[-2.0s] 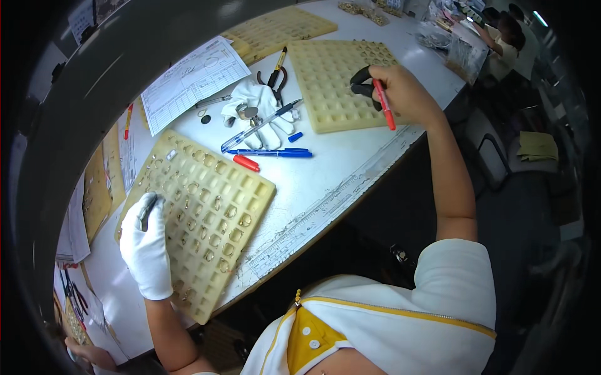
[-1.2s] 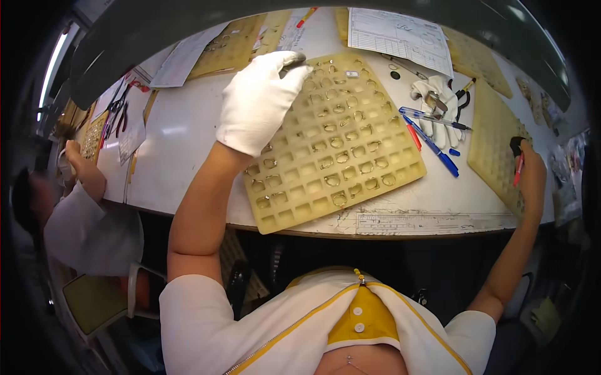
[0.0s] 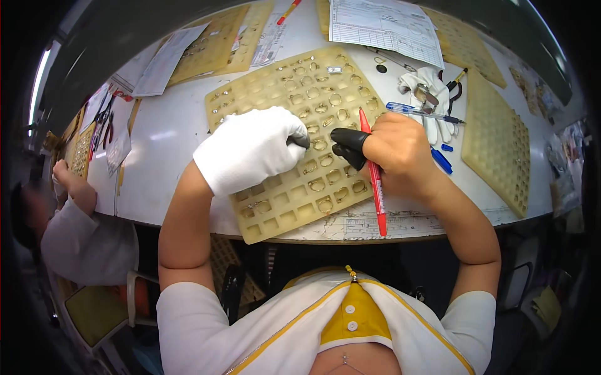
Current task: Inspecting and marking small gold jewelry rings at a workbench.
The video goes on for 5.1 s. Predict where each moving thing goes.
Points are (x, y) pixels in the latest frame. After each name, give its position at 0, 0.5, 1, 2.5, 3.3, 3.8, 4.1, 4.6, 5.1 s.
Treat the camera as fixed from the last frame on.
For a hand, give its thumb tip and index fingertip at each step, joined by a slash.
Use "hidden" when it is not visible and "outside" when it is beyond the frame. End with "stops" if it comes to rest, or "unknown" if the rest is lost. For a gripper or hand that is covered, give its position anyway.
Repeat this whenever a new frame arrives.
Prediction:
red marker pen: (374, 173) (398, 177) (417, 175) (399, 184) (409, 185) (394, 188) (411, 178) (421, 173) (422, 175)
small gold ring: (317, 143) (339, 140) (345, 146) (349, 153) (348, 152) (347, 154) (346, 152) (347, 149) (347, 146)
left hand: (295, 150)/(295, 144) (325, 152)/(326, 128) (337, 152)/(334, 158) (361, 167)/(348, 156) (351, 167)/(352, 169) (352, 163)/(343, 169) (350, 166)/(342, 169) (349, 158)/(342, 171) (350, 157)/(345, 173)
right hand: (365, 158)/(372, 155) (367, 159)/(358, 147) (365, 164)/(351, 157) (364, 160)/(355, 141) (366, 170)/(348, 143) (370, 175)/(349, 144) (379, 166)/(354, 137) (371, 157)/(352, 147) (369, 157)/(353, 149)

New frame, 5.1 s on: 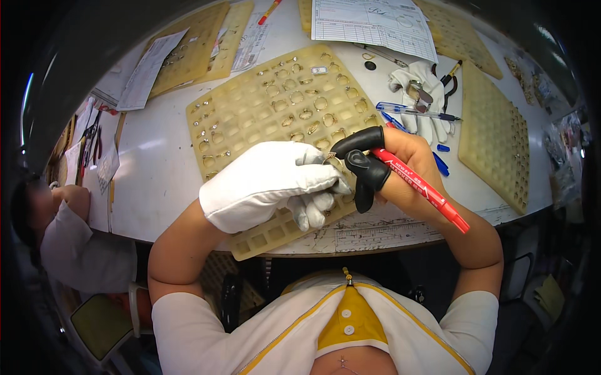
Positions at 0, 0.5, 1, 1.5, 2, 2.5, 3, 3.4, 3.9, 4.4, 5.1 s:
red marker pen: (415, 185) (408, 191) (401, 193) (416, 172) (416, 178) (411, 188) (396, 189) (405, 176) (382, 195) (387, 190) (389, 184)
small gold ring: (332, 157) (332, 160) (331, 175) (332, 155) (333, 159) (334, 159) (333, 157) (335, 156) (333, 149) (335, 153) (340, 146)
left hand: (334, 170)/(331, 186) (343, 175)/(329, 173) (328, 160)/(328, 163) (332, 170)/(333, 176) (329, 166)/(337, 185) (331, 169)/(333, 183) (341, 173)/(318, 170) (340, 173)/(323, 167) (319, 160)/(322, 144) (321, 163)/(324, 145) (315, 157)/(328, 139)
right hand: (356, 168)/(338, 159) (350, 184)/(339, 167) (362, 196)/(341, 176) (355, 166)/(345, 169) (355, 172)/(347, 172) (361, 184)/(345, 169) (357, 178)/(338, 165) (348, 163)/(336, 164) (361, 166)/(354, 146) (362, 173)/(354, 153) (362, 162)/(341, 138)

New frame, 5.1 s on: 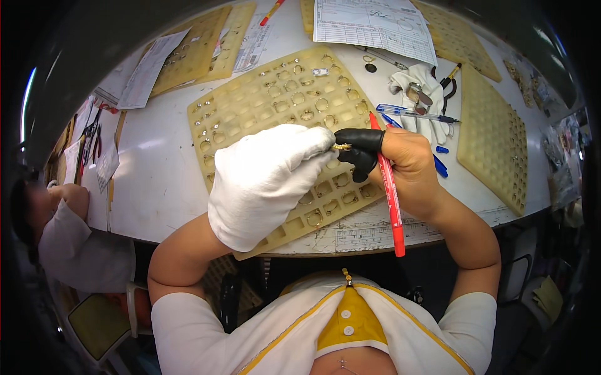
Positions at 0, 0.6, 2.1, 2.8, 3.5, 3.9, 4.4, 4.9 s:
red marker pen: (389, 186) (398, 177) (467, 149) (331, 203) (417, 171) (421, 169) (418, 173) (419, 173)
small gold ring: hidden hidden (299, 177) (320, 165) (341, 154) stops
left hand: (316, 158)/(329, 141) (325, 157)/(325, 141) (280, 92)/(274, 80) (284, 100)/(281, 84) (340, 169)/(336, 152) (334, 164)/(334, 174) (333, 165)/(330, 174) (334, 170)/(332, 176)
right hand: (362, 163)/(342, 140) (366, 157)/(348, 130) (462, 131)/(463, 129) (332, 178)/(334, 170) (353, 168)/(345, 157) (360, 163)/(349, 158) (353, 164)/(346, 160) (355, 164)/(346, 157)

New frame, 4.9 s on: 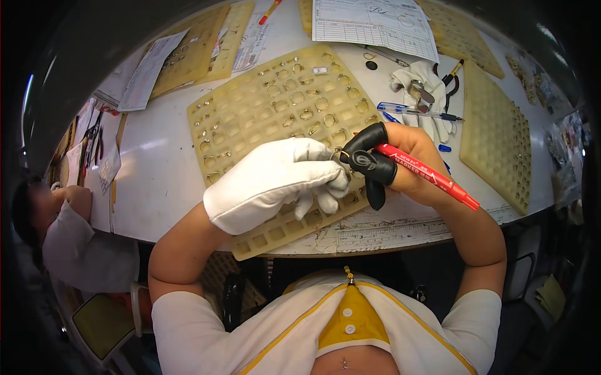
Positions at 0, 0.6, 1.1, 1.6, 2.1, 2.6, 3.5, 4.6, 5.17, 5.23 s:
red marker pen: (422, 173) (410, 184) (415, 183) (415, 182) (418, 181) (420, 179) (414, 193) (422, 177) stops
small gold ring: (338, 156) (340, 155) (340, 156) (339, 158) (340, 156) (342, 160) (340, 173) (343, 165) (343, 154) (343, 154)
left hand: (334, 170)/(333, 176) (333, 164)/(335, 173) (335, 165)/(340, 187) (336, 169)/(338, 184) (338, 166)/(341, 164) (333, 159)/(340, 168) (328, 176)/(333, 175) (331, 165)/(338, 166) (333, 158)/(341, 160) (337, 163)/(344, 168)
right hand: (356, 165)/(347, 157) (357, 174)/(346, 159) (353, 171)/(347, 161) (354, 168)/(347, 162) (357, 176)/(348, 168) (351, 176)/(348, 172) (358, 191)/(350, 186) (361, 180)/(354, 178) (361, 170)/(355, 167) (359, 166)/(354, 168)

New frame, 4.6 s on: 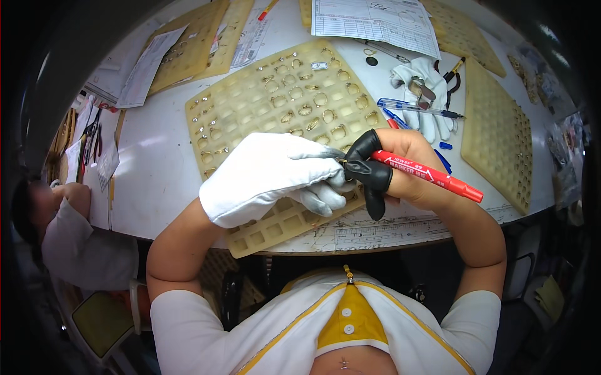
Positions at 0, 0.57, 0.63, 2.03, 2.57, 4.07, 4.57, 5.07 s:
red marker pen: (423, 174) (423, 172) (423, 171) (435, 163) (427, 167) (422, 180) (420, 181) (424, 175)
left hand: (329, 161)/(337, 162) (331, 154)/(340, 156) (335, 159)/(342, 164) (335, 158)/(340, 171) (338, 161)/(344, 171) (335, 166)/(339, 175) stops
right hand: (359, 176)/(352, 175) (360, 166)/(353, 163) (358, 162)/(352, 164) (382, 138)/(361, 139) (367, 158)/(368, 130) (354, 181)/(360, 157) stops

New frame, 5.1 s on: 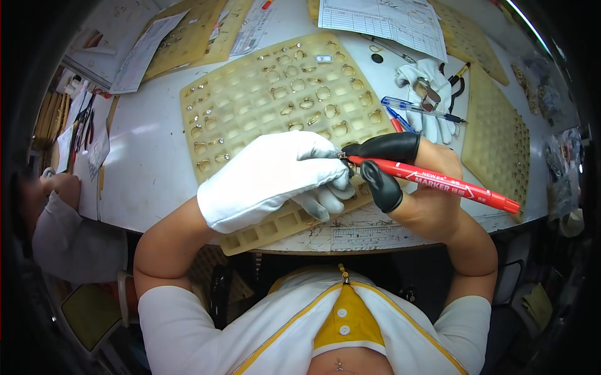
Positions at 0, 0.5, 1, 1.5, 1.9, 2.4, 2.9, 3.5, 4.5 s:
red marker pen: (430, 181) (413, 182) (409, 185) (407, 184) (410, 181) (406, 187) (408, 184) (427, 171) (431, 178)
small gold ring: (346, 163) (344, 160) (347, 161) (349, 162) (349, 154) (343, 158) (343, 155) (341, 150) (347, 153)
left hand: (339, 163)/(338, 174) (335, 159)/(341, 165) (338, 159)/(337, 169) (338, 156)/(342, 164) (336, 161)/(341, 154) (341, 175)/(346, 163) (335, 160)/(334, 165) (338, 165)/(337, 169) (337, 160)/(343, 171)
right hand: (360, 182)/(369, 157) (366, 180)/(352, 142) (360, 185)/(346, 145) (360, 181)/(349, 146) (359, 171)/(354, 136) (354, 175)/(344, 145) (348, 180)/(344, 140) (366, 167)/(353, 156) (364, 173)/(354, 161)

